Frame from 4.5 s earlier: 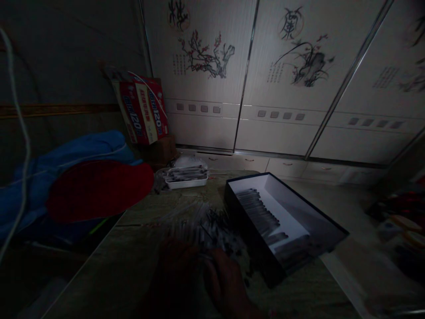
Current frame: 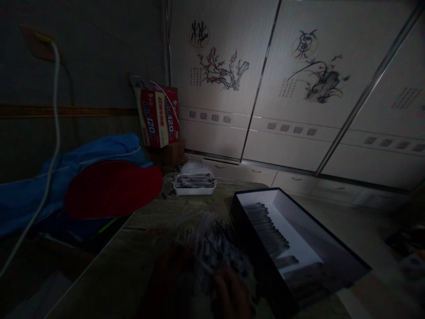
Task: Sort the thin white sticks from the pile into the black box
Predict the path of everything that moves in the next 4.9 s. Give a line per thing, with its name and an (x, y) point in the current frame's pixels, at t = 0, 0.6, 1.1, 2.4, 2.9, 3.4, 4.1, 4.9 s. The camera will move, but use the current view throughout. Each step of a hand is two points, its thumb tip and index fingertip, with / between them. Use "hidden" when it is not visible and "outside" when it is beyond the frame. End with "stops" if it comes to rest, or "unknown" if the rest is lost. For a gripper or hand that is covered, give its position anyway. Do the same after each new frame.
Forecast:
left hand: (192, 245)/(192, 258) (192, 247)/(193, 253) (192, 248)/(194, 255) (192, 248)/(193, 256) (174, 240)/(178, 248) (171, 237)/(171, 236) (177, 246)/(179, 243) (178, 246)/(181, 244)
right hand: (214, 282)/(214, 277) (217, 279)/(215, 275) (217, 280)/(213, 277) (217, 274)/(212, 275) (218, 276)/(217, 289) (230, 267)/(224, 269) (247, 264)/(239, 258) (286, 267)/(269, 260)

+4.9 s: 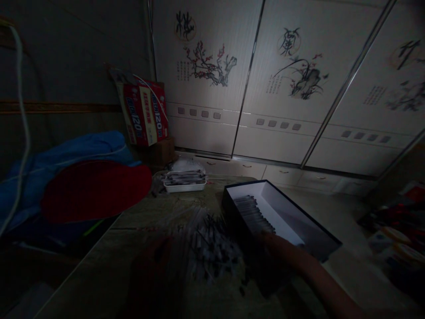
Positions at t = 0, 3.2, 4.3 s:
left hand: (169, 241)/(172, 239) (170, 237)/(179, 239) (175, 245)/(180, 244)

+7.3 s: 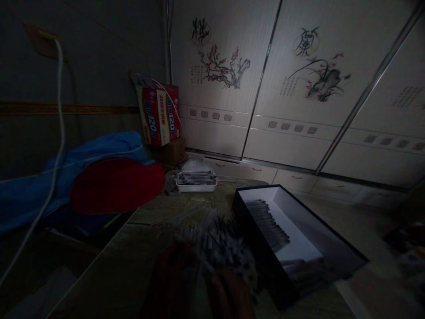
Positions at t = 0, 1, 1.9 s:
left hand: (190, 244)/(192, 249) (190, 245)/(190, 237) (185, 246)/(187, 240)
right hand: (216, 280)/(213, 276) (243, 260)/(235, 256) unknown

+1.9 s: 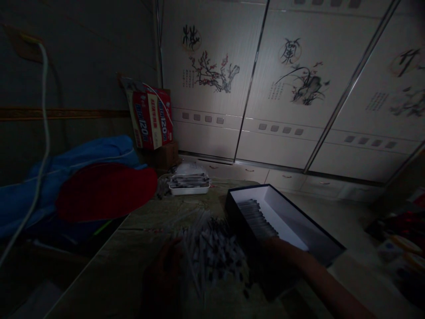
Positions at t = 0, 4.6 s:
left hand: (179, 247)/(180, 242) (197, 245)/(199, 253)

